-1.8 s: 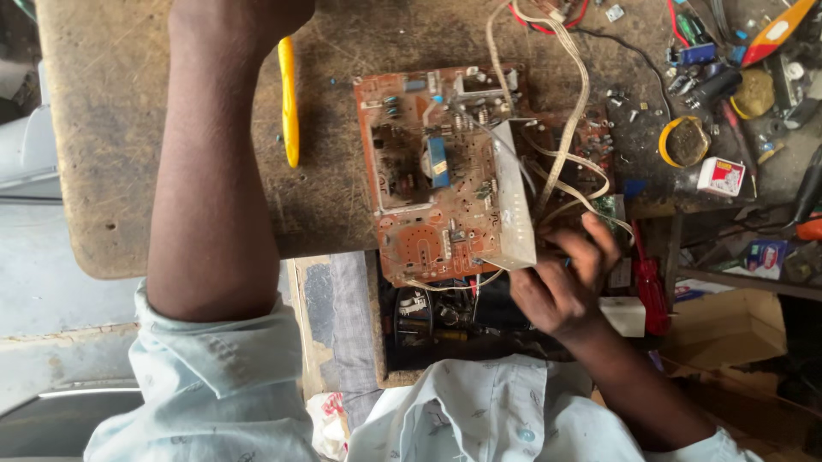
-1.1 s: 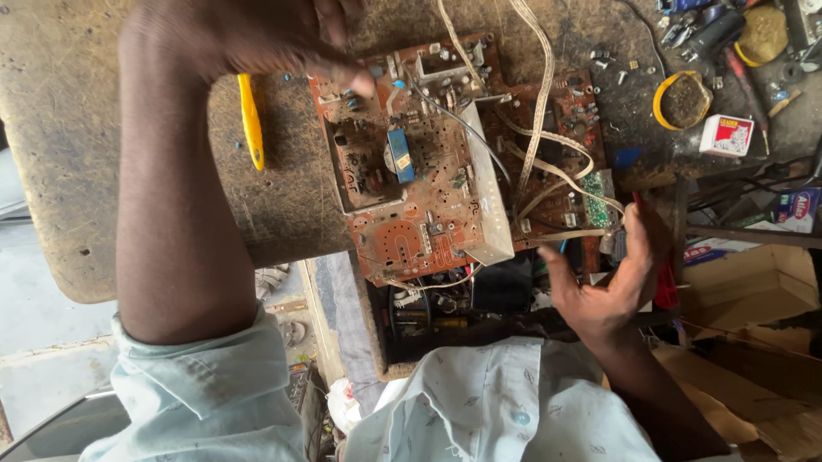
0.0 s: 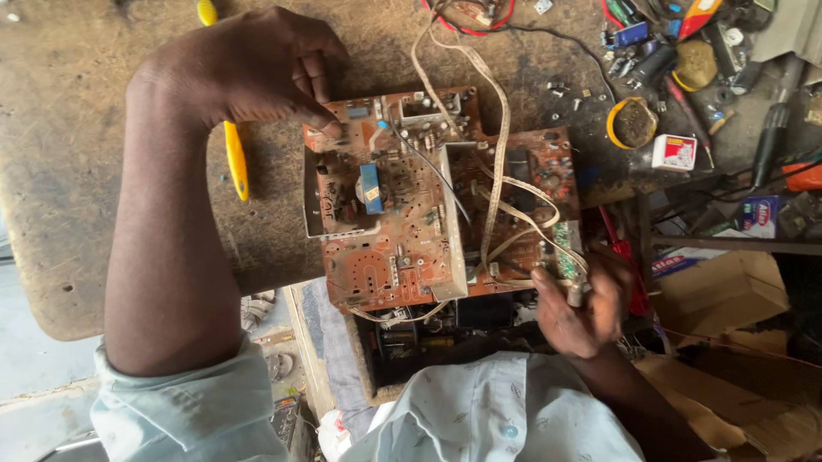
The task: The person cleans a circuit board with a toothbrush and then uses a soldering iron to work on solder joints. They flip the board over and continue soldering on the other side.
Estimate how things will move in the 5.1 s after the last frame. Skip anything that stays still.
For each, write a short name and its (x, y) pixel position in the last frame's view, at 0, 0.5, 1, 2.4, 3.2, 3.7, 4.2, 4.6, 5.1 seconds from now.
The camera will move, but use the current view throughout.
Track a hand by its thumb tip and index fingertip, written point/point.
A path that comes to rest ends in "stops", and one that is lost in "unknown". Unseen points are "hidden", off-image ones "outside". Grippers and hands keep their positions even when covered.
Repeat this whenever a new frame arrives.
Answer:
circuit board: (439, 201) (443, 204) (445, 207) (438, 203) (448, 201) (457, 201) (450, 193) (447, 189) (484, 155)
left hand: (332, 132)/(340, 69) (339, 127)/(344, 64) (344, 128)/(350, 62) (337, 130)/(342, 52) (331, 120)/(342, 50) (332, 124)/(336, 48) (336, 122)/(340, 57) (335, 125)/(338, 53) (327, 73)/(346, 37)
right hand: (537, 270)/(535, 271) (549, 269)/(548, 264) (550, 270)/(548, 265) (534, 266)/(525, 270) (559, 262)/(564, 256) (587, 250)/(580, 241) (562, 248)/(568, 241) (547, 248)/(560, 237) (649, 177)/(655, 155)

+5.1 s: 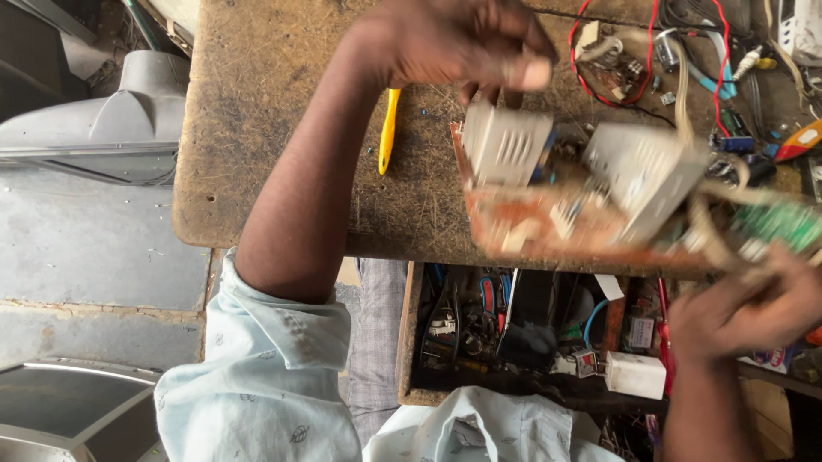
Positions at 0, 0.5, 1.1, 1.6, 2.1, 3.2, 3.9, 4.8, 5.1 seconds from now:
circuit board: (616, 199) (621, 120) (592, 122) (586, 121) (570, 125) (586, 121) (563, 119) (552, 104) (550, 109)
yellow toothbrush: (390, 109) (390, 109) (390, 109) (390, 109) (390, 109) (365, 67) (429, 41) (447, 3) (449, 9)
left hand: (537, 86)/(540, 65) (491, 23)/(500, 59) (502, 64)/(500, 51) (502, 73)/(477, 64) (430, 58)/(406, 50) (418, 66)/(399, 58) (475, 24)/(461, 18) outside outside
right hand: (758, 267)/(770, 249) (731, 71)/(726, 77) (691, 86)/(698, 94) (645, 153)/(718, 99) (654, 172)/(701, 137) (663, 169)/(713, 142) (536, 237)/(577, 178) (807, 248)/outside (789, 249)/(804, 247)

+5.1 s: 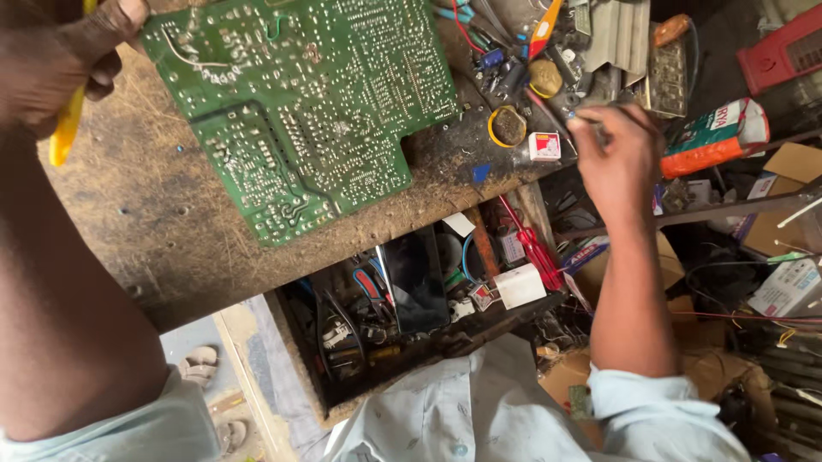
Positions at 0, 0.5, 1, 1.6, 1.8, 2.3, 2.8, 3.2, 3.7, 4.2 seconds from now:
circuit board: (306, 109) (305, 97) (308, 104) (301, 96) stops
yellow toothbrush: (77, 83) (67, 40) (79, 55) (65, 43) (59, 32) (64, 34) (70, 31) (68, 31) (68, 33) (73, 41)
red test probe: (546, 110) (540, 80) (512, 61) (538, 88) (546, 96) stops
small green-handled screwdriver: hidden hidden hidden hidden hidden (638, 30) (641, 11) (648, 8) (595, 55) (586, 63)
left hand: (145, 2)/(139, 29) (128, 11)/(124, 20) (141, 24)/(133, 35) (130, 12)/(116, 25) (122, 3)/(113, 16) outside/(119, 12) outside/(126, 11) outside/(125, 15) outside/(123, 8) outside/(128, 21)
right hand: (575, 123)/(584, 115) (561, 110)/(572, 106) (527, 61)/(529, 50) (491, 27)/(480, 6) outside (619, 28)/(631, 17) (623, 10)/(632, 7) (630, 16)/(637, 7) (581, 62)/(592, 50) (576, 65)/(590, 54)

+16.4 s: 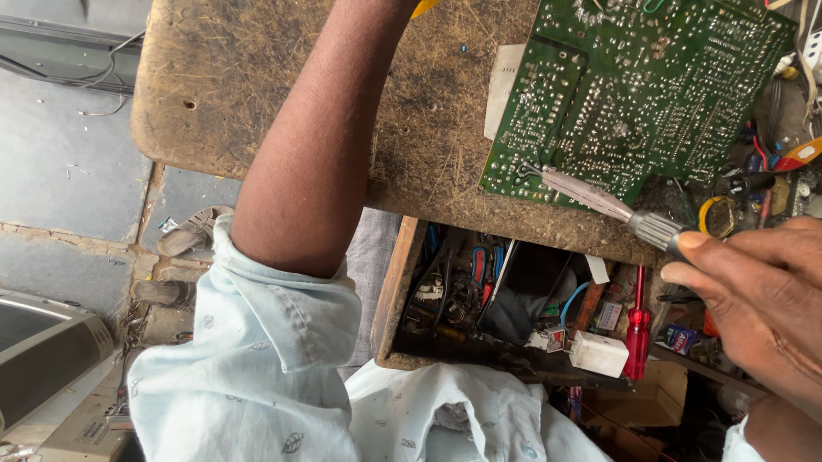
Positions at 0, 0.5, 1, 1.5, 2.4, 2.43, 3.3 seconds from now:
yellow toothbrush: hidden hidden (460, 10) (480, 188) (498, 170) (499, 171) (484, 198)
soldering iron: (655, 230) (651, 248) (626, 261) (618, 273) (619, 276) (619, 273) (689, 258)
right hand: (674, 279)/(686, 235) (669, 301)/(676, 264) (647, 300)/(651, 274) (631, 305)/(640, 289) (621, 306)/(643, 288) (623, 303)/(646, 287) (711, 292)/(745, 285)

